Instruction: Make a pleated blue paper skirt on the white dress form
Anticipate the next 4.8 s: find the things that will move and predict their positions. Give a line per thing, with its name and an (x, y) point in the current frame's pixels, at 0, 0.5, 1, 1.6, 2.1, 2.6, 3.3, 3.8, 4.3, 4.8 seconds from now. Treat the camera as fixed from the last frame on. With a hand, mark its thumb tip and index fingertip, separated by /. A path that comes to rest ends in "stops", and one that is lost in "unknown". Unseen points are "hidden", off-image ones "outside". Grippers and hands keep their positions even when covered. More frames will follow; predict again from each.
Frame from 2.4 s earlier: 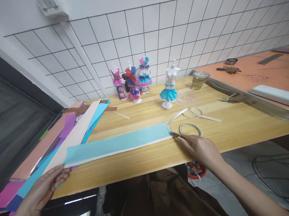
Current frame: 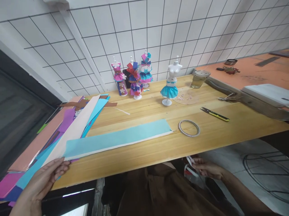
yellow and black thread snips: (216, 115) (216, 115) (216, 115) (216, 115) (216, 115) (211, 114) (188, 141) (181, 137) (178, 134) (179, 134)
left hand: (67, 159)/(67, 160) (65, 162)/(64, 162) (65, 164)/(67, 165) (66, 167)/(66, 171) (67, 171)/(66, 173) (65, 171)/(66, 174) (66, 172)/(66, 173) stops

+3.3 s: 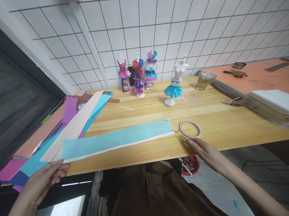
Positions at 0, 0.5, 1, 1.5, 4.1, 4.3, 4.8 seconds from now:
yellow and black thread snips: (188, 141) (181, 137) (179, 134) (179, 134) (207, 127) stops
right hand: (188, 142)/(186, 143) (182, 136)/(182, 140) (180, 133)/(179, 134) (180, 134)/(180, 135) (204, 131)/(206, 123) stops

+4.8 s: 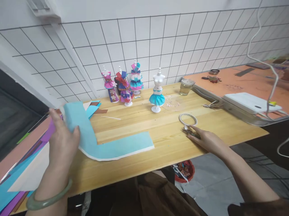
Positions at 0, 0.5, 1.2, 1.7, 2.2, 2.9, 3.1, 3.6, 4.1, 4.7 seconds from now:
light blue paper strip with white taped edge: (102, 152) (105, 146) (105, 146) (105, 146) (93, 148) (94, 162) (98, 161) (101, 155) (61, 158) (71, 150)
yellow and black thread snips: (191, 133) (191, 133) (191, 134) (212, 128) (212, 129) stops
left hand: (83, 125)/(50, 110) (141, 133)/(142, 123) (182, 124)/(182, 125) (186, 135)/(187, 131) (117, 153)/(119, 148) (113, 158)/(114, 153) (106, 155)/(108, 153) (63, 176)/(70, 172) outside/(14, 212) (98, 174)/(106, 168)
right hand: (189, 136)/(190, 127) (188, 135)/(191, 130) (190, 136)/(192, 132) (206, 130)/(213, 131) unknown

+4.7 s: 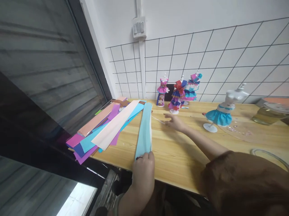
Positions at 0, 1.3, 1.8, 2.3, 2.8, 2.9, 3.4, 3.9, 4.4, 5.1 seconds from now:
light blue paper strip with white taped edge: (145, 132) (169, 134) (176, 124) (179, 123) (175, 120) (174, 120) (172, 120) (174, 121) (169, 119) (164, 117)
yellow and black thread snips: outside outside outside outside outside outside outside outside outside (192, 129)
left hand: (147, 161)/(152, 160) (173, 133)/(178, 134) (181, 125)/(184, 125) (184, 122)/(183, 122) (188, 134)/(186, 134) (186, 134)/(184, 132) (188, 135)/(184, 132) (190, 139)/(185, 134) (185, 133)/(181, 129) (179, 127)/(175, 125)
right hand: (166, 122)/(163, 115) (186, 146)/(180, 142) (203, 151)/(195, 152) (198, 147)/(191, 148) (189, 139)/(184, 141) (191, 139)/(186, 140) (189, 140)/(185, 137) outside outside (182, 132)/(183, 137)

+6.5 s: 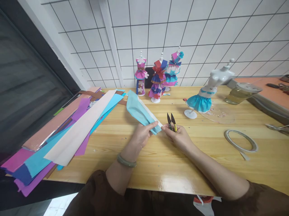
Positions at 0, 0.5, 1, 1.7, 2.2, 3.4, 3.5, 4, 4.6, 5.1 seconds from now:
light blue paper strip with white taped edge: (140, 112) (139, 111) (138, 111) (136, 110) (137, 110) (139, 113) (140, 113) (146, 116) (130, 113) (130, 114)
yellow and black thread snips: (173, 124) (173, 122) (171, 122) (166, 136) (165, 135) (169, 125) (171, 124) (185, 115) (172, 126) (169, 125)
left hand: (159, 122)/(156, 121) (159, 122)/(156, 121) (158, 122)/(153, 120) (155, 120)/(150, 117) (156, 121)/(152, 119) (160, 123)/(156, 120) (161, 124)/(158, 120) (176, 156)/(176, 154) (162, 128)/(167, 129) (161, 123)/(159, 126)
right hand: (161, 127)/(162, 130) (164, 124)/(164, 129) (165, 123)/(164, 130) (163, 126)/(161, 136) (162, 126)/(161, 136) (162, 126)/(167, 132) (162, 126)/(168, 132) (173, 117)/(177, 122) (163, 130)/(161, 131) (169, 122)/(161, 126)

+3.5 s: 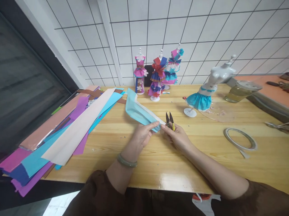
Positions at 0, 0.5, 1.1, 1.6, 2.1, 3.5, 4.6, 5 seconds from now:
light blue paper strip with white taped edge: (139, 112) (145, 115) (129, 112) (129, 113) stops
yellow and black thread snips: (171, 122) (184, 114) (171, 125) (168, 124) (164, 128) (164, 129) (165, 128) (167, 123)
left hand: (160, 123)/(157, 119) (175, 155)/(176, 153) (161, 127)/(167, 128) (161, 122)/(159, 125) (161, 124)/(159, 126) (161, 125)/(158, 127) (162, 126)/(159, 129) (165, 129)/(162, 129)
right hand: (162, 125)/(167, 130) (173, 116)/(176, 121) (162, 128)/(161, 129) (168, 121)/(161, 125) (165, 124)/(168, 138) (165, 124)/(168, 137) (165, 123)/(167, 135) (166, 122)/(166, 132)

